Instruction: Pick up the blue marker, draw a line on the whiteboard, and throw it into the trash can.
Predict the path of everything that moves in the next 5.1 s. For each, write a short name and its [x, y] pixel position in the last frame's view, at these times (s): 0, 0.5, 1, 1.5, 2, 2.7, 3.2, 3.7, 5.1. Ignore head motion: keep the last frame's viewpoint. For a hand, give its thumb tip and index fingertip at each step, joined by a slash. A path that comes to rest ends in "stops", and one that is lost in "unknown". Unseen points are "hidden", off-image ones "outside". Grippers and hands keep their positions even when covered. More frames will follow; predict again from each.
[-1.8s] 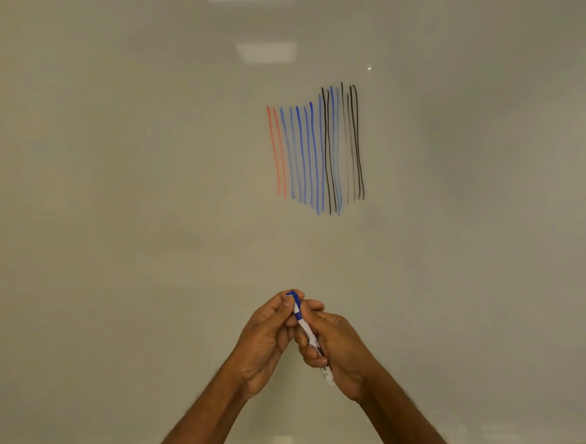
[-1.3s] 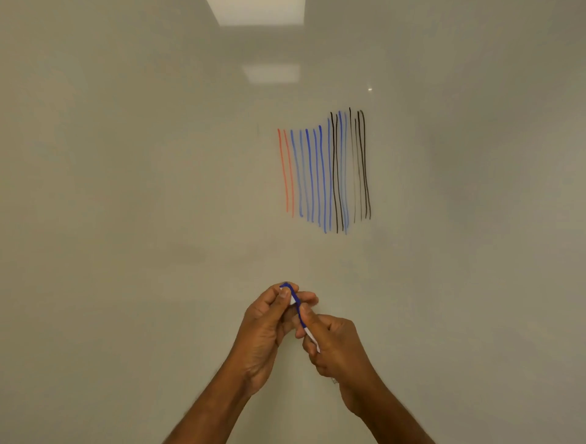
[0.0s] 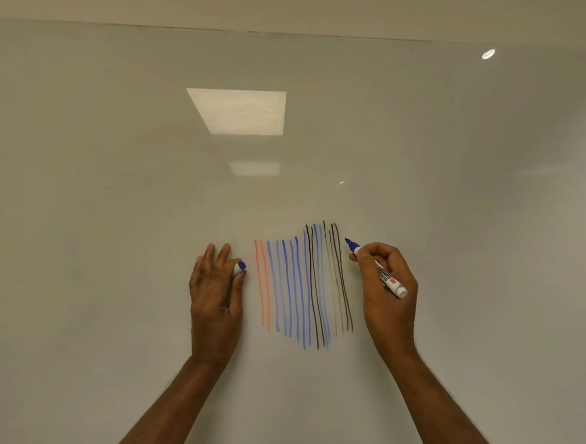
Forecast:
blue whiteboard marker: [377, 269] [374, 284] [383, 307] [372, 295] [386, 369] [241, 440] outside outside hidden
blue marker cap: [239, 267] [241, 266] [241, 266] [240, 267] [238, 274] [191, 371] [180, 418] outside hidden
left hand: [240, 276]/[233, 253] [241, 275]/[236, 258] [240, 276]/[234, 257] [241, 276]/[235, 257] [240, 283]/[235, 264] [181, 368]/[204, 344] [169, 405]/[193, 383] outside unknown
right hand: [364, 254]/[363, 253] [361, 272]/[362, 266] [370, 299]/[370, 282] [359, 290]/[361, 273] [358, 355]/[364, 349] [229, 434]/[216, 398] outside/[199, 422] outside unknown

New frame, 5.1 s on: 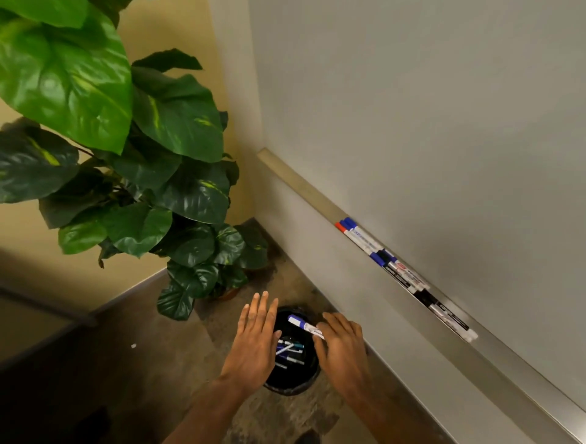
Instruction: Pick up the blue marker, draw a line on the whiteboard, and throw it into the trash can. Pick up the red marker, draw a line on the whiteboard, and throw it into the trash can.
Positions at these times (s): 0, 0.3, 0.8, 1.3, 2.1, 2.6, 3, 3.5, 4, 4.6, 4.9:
blue whiteboard marker: [309, 328] [291, 322] hidden hidden hidden hidden hidden hidden hidden hidden hidden
blue marker cap: [297, 321] [278, 319] hidden hidden hidden hidden hidden hidden hidden hidden hidden
left hand: [277, 329]/[272, 301] [269, 324]/[263, 298] [299, 323]/[286, 293] [398, 350]/[383, 304] outside outside outside outside outside unknown
right hand: [320, 334]/[318, 333] [299, 323]/[301, 314] [335, 330]/[338, 316] [424, 355]/[435, 327] outside outside outside outside outside unknown

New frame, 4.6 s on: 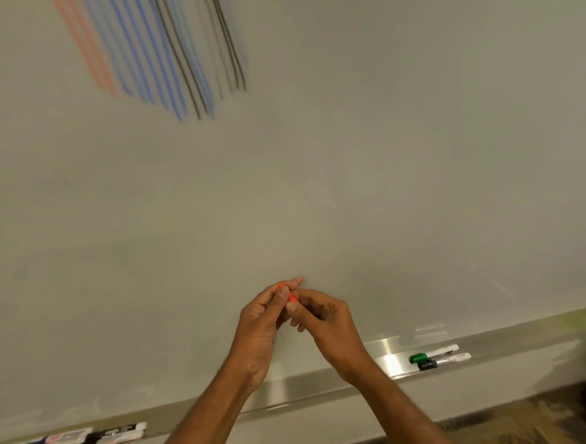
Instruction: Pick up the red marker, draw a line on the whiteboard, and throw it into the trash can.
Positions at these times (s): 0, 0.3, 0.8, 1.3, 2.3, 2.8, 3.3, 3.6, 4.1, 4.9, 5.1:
red whiteboard marker: [299, 309] [265, 309] [195, 279] [205, 190] outside outside [289, 91] outside [272, 94] outside outside
red marker cap: [287, 293] [243, 275] [172, 243] outside outside outside outside outside outside outside outside
left hand: [284, 292]/[296, 287] [243, 269]/[261, 270] [174, 239]/[197, 233] outside outside outside outside outside outside outside outside
right hand: [290, 303]/[282, 295] [246, 273]/[238, 302] [173, 238]/[172, 283] [197, 155]/[171, 119] outside outside [258, 78]/[260, 62] outside [250, 61]/[262, 40] outside outside

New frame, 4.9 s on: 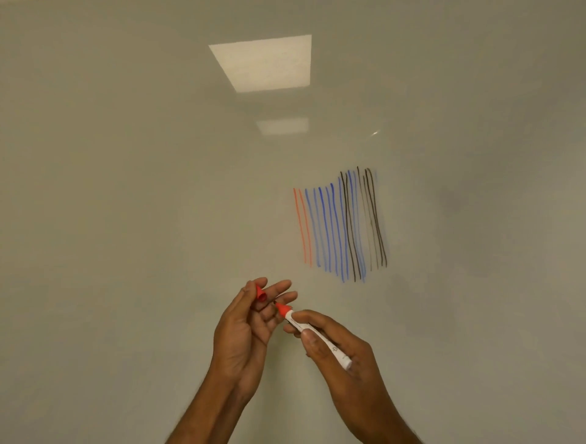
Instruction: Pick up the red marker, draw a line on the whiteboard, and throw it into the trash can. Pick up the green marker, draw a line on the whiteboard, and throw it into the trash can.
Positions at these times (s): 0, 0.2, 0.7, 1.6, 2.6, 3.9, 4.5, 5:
red whiteboard marker: [314, 336] [298, 342] [292, 354] outside outside hidden hidden hidden
red marker cap: [260, 293] [260, 303] [262, 330] outside outside hidden hidden hidden
left hand: [250, 285]/[268, 281] [252, 297]/[270, 293] [253, 321]/[270, 314] outside/[181, 417] outside outside outside outside
right hand: [305, 332]/[293, 313] [289, 344]/[278, 321] [282, 348]/[270, 334] outside outside outside outside outside

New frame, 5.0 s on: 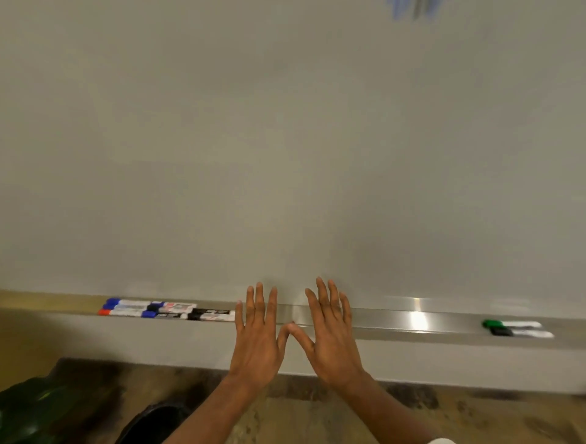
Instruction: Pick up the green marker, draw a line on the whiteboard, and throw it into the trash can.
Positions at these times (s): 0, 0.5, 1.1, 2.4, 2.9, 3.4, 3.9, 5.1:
green whiteboard marker: [512, 324] [512, 324] [512, 324] [471, 308] [464, 267] [454, 227] [441, 199] outside
green marker cap: [493, 323] [493, 323] [493, 323] [451, 306] [448, 253] [437, 190] [411, 129] outside
left hand: [289, 322]/[272, 290] [396, 331]/[378, 299] [459, 332]/[445, 301] [452, 311]/[445, 293] [445, 256]/[446, 246] [431, 185]/[450, 187] [412, 120]/[429, 129] outside
right hand: [291, 326]/[311, 286] [423, 336]/[446, 307] [501, 328]/[507, 317] [454, 319]/[456, 302] [454, 262]/[454, 245] [460, 186]/[431, 212] [435, 141]/[410, 185] outside

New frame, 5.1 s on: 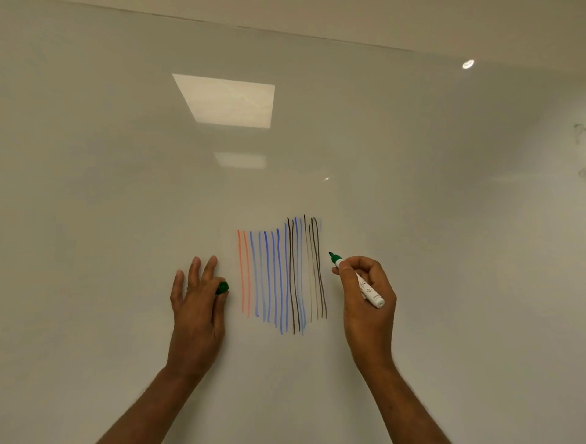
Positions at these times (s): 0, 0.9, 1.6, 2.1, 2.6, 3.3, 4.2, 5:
green whiteboard marker: [358, 280] [352, 312] [344, 275] [352, 355] [248, 383] [176, 430] outside outside
green marker cap: [223, 287] [226, 289] [225, 289] [217, 291] [175, 335] [141, 401] outside hidden
left hand: [223, 291]/[227, 284] [225, 292]/[223, 279] [225, 291]/[223, 279] [219, 296]/[219, 274] [167, 335]/[181, 319] [143, 395]/[157, 376] outside unknown
right hand: [346, 266]/[346, 266] [342, 305]/[344, 292] [332, 269]/[337, 254] [339, 342]/[339, 339] [246, 378]/[231, 363] [178, 421]/[161, 406] outside outside

